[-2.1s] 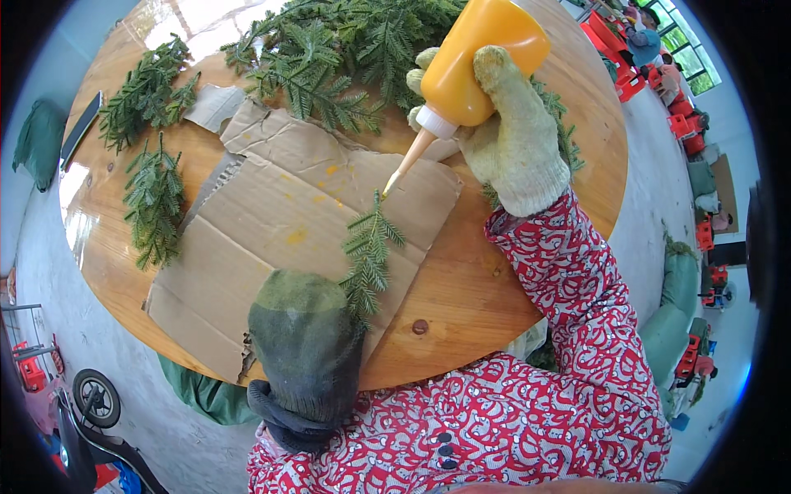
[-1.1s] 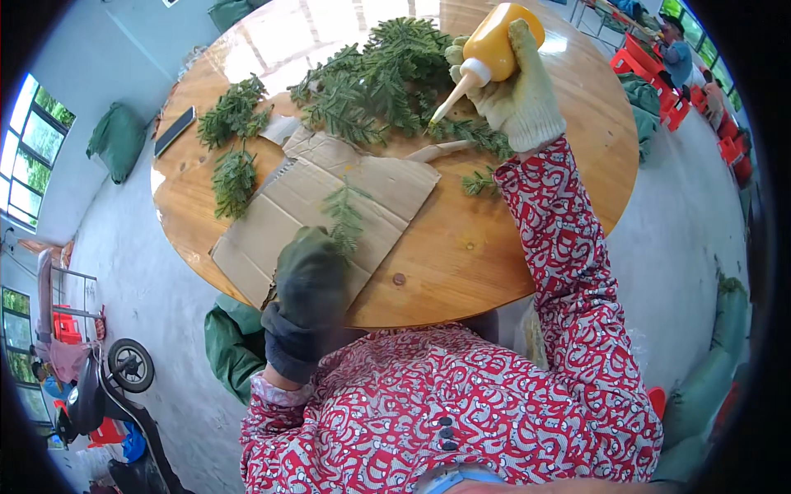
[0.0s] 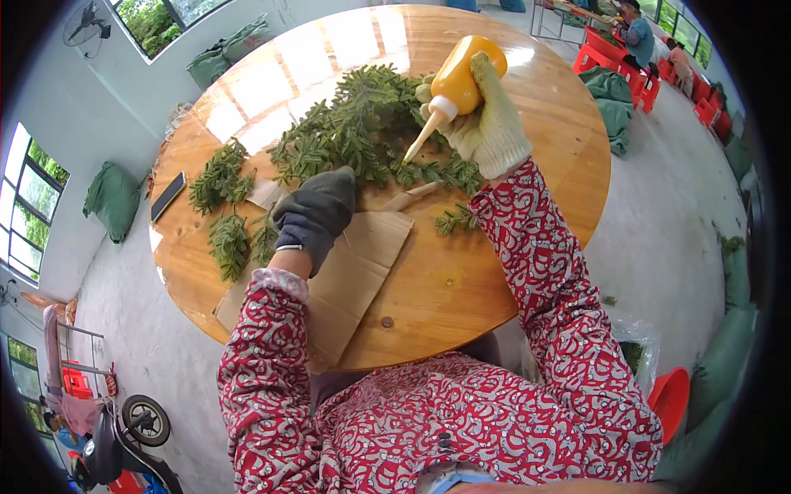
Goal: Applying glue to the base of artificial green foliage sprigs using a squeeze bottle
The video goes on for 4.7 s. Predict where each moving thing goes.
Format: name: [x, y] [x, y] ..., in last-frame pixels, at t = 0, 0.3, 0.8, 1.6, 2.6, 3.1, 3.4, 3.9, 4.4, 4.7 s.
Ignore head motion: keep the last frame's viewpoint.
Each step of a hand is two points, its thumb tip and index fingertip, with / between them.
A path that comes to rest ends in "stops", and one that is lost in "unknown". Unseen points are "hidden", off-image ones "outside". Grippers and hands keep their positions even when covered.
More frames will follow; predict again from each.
orange squeeze glue bottle: [463, 78] [462, 80] [437, 89] [391, 137] [374, 166] [366, 176] [372, 171] [371, 162] [387, 151] [390, 146]
green artificial fir sprig: [333, 212] [334, 226] [338, 251] [356, 272] [368, 272] stops
left hand: [343, 186]/[341, 185] [343, 184]/[342, 183] [317, 282]/[327, 271] [338, 302]/[335, 278] [361, 298]/[346, 278] [360, 300]/[349, 285] stops
right hand: [481, 58]/[451, 64] [476, 59]/[450, 64] [455, 63]/[427, 68] [393, 127]/[374, 128] [370, 166]/[353, 137] [365, 179]/[346, 146] [370, 173]/[351, 146] [371, 162]/[353, 137] [384, 153]/[371, 123] [385, 147]/[375, 119]

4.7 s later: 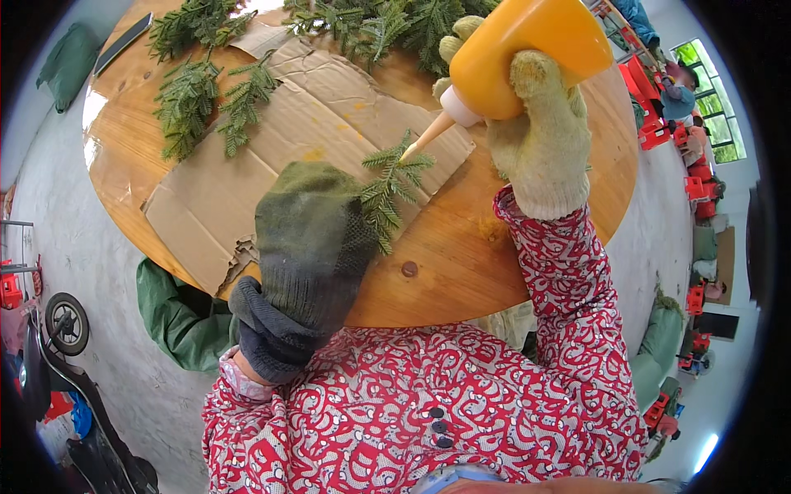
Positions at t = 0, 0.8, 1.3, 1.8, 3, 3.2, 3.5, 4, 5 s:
orange squeeze glue bottle: [517, 56] [512, 61] [517, 58] [517, 55] [524, 55] [526, 55] [530, 60] [529, 58] [533, 63]
green artificial fir sprig: [389, 189] [394, 197] [397, 198] [397, 203] [399, 205] [399, 206] [403, 207] [400, 210] [406, 213]
left hand: [361, 221]/[358, 198] [364, 226]/[353, 212] [365, 229]/[347, 220] [366, 231]/[347, 224] [373, 236]/[356, 223] [368, 238]/[356, 223] [372, 244]/[364, 222] [364, 240]/[357, 223] [367, 239]/[357, 226]
right hand: [534, 57]/[498, 14] [539, 52]/[490, 21] [549, 50]/[499, 22] [529, 50]/[506, 24] [542, 49]/[509, 22] [540, 51]/[512, 25] [534, 54]/[524, 31] [532, 55]/[519, 34] [552, 52]/[526, 33]

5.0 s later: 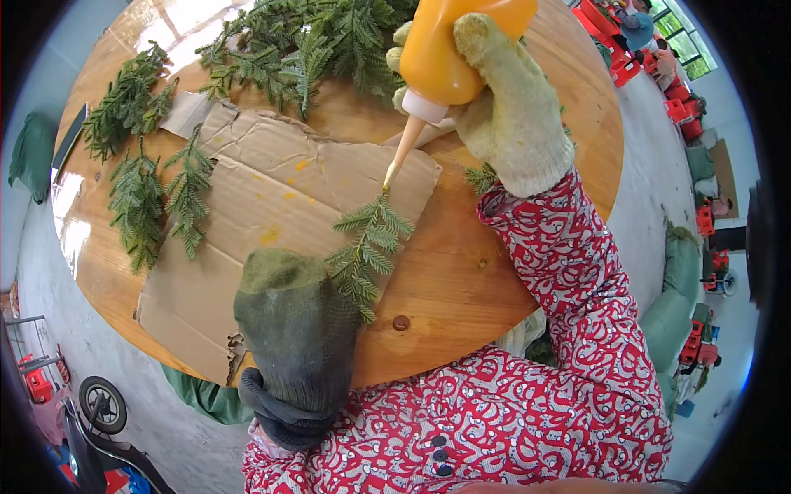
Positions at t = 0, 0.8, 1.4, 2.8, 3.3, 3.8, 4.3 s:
orange squeeze glue bottle: [455, 44] [456, 62] [448, 71] [461, 23] [491, 1] outside [510, 1]
green artificial fir sprig: [368, 251] [367, 253] [370, 255] [354, 248] [312, 258] [241, 236] [141, 195]
left hand: [337, 287]/[319, 280] [334, 298]/[318, 293] [333, 299]/[319, 292] [316, 298]/[311, 283] [274, 276]/[267, 252] [220, 259]/[214, 239] [159, 232]/[155, 218]
right hand: [471, 24]/[437, 10] outside [463, 50]/[417, 31] outside outside outside outside

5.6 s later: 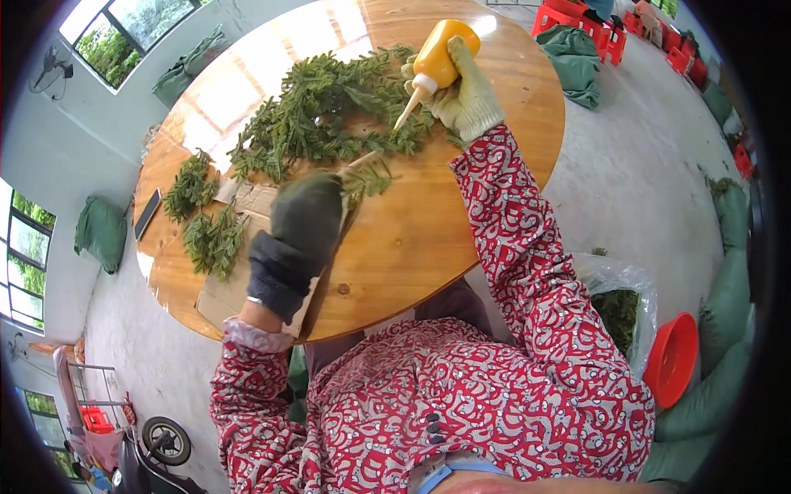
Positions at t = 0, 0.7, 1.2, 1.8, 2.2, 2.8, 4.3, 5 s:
orange squeeze glue bottle: [442, 54] [392, 77] [325, 95] [293, 133] [299, 133] [286, 135] [300, 116] [302, 110]
green artificial fir sprig: [365, 180] [300, 239] [327, 233] [335, 240] [338, 240] [336, 241] [341, 244] [342, 247]
left hand: [311, 241]/[301, 226] [278, 281]/[270, 266] [339, 295]/[333, 266] [351, 314]/[340, 276] [354, 321]/[342, 279] [352, 322]/[342, 280] [354, 326]/[344, 283] [355, 326]/[346, 288]
right hand: [456, 40]/[429, 47] [402, 61]/[375, 71] [319, 87]/[304, 78] [281, 126]/[272, 118] [286, 125]/[279, 117] [284, 126]/[265, 118] [297, 107]/[283, 105] [297, 91]/[286, 104]

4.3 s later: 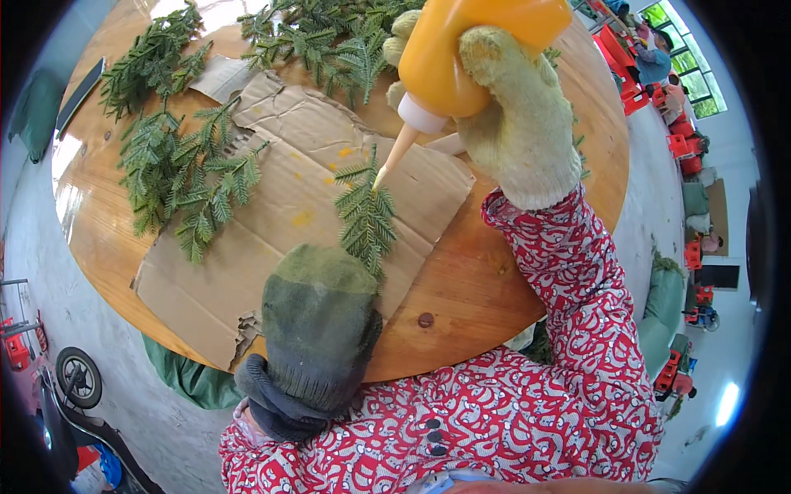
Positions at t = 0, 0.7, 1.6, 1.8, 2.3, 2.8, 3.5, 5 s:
orange squeeze glue bottle: [470, 49] [478, 43] [485, 36] [487, 37] [490, 38] [484, 40] [484, 35] [525, 44]
green artificial fir sprig: [366, 214] [366, 218] [365, 220] [365, 219] [365, 220] [367, 220] [365, 220] [161, 158]
left hand: [356, 319]/[366, 272] [359, 319]/[367, 278] [355, 319]/[367, 277] [355, 315]/[366, 276] [357, 320]/[367, 280] [355, 319]/[367, 275] [358, 320]/[366, 281] [154, 195]/[151, 169]
right hand: [492, 41]/[435, 8] [506, 22]/[442, 10] [499, 26]/outside unknown

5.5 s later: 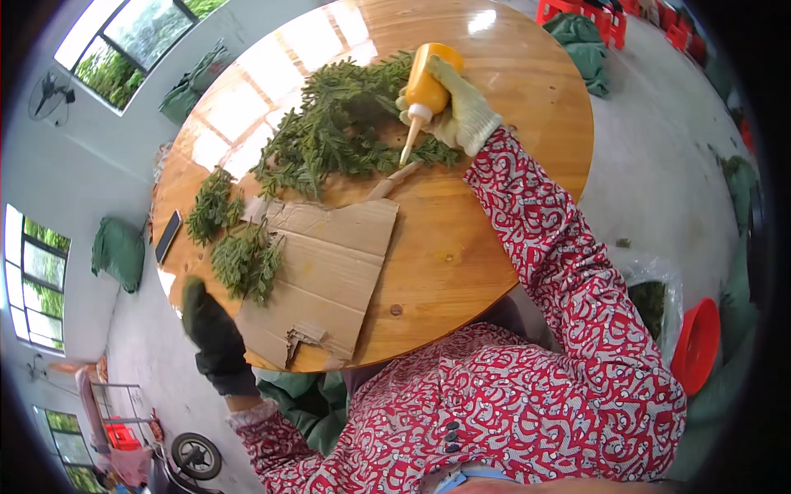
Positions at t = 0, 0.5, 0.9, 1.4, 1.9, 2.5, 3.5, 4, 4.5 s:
orange squeeze glue bottle: [431, 79] [431, 81] [430, 80] [425, 80] [425, 81] [421, 86] [339, 130] [302, 177] [313, 172]
green artificial fir sprig: hidden hidden [301, 189] [337, 254] [335, 251] [331, 248] [351, 268] [359, 274] [360, 272]
left hand: [216, 303]/[207, 286] [318, 203]/[321, 203] [295, 223]/[294, 213] [260, 278]/[263, 257] [372, 256]/[368, 250] [359, 306]/[370, 281] [341, 319]/[335, 302] [348, 327]/[343, 305] [348, 324]/[343, 303]
right hand: [434, 59]/[419, 70] [434, 61]/[418, 71] [436, 61]/[419, 71] [427, 63]/[412, 75] [430, 62]/[412, 76] [424, 65]/[407, 77] [328, 110]/[315, 112] [295, 179]/[280, 159] [298, 177]/[289, 151]

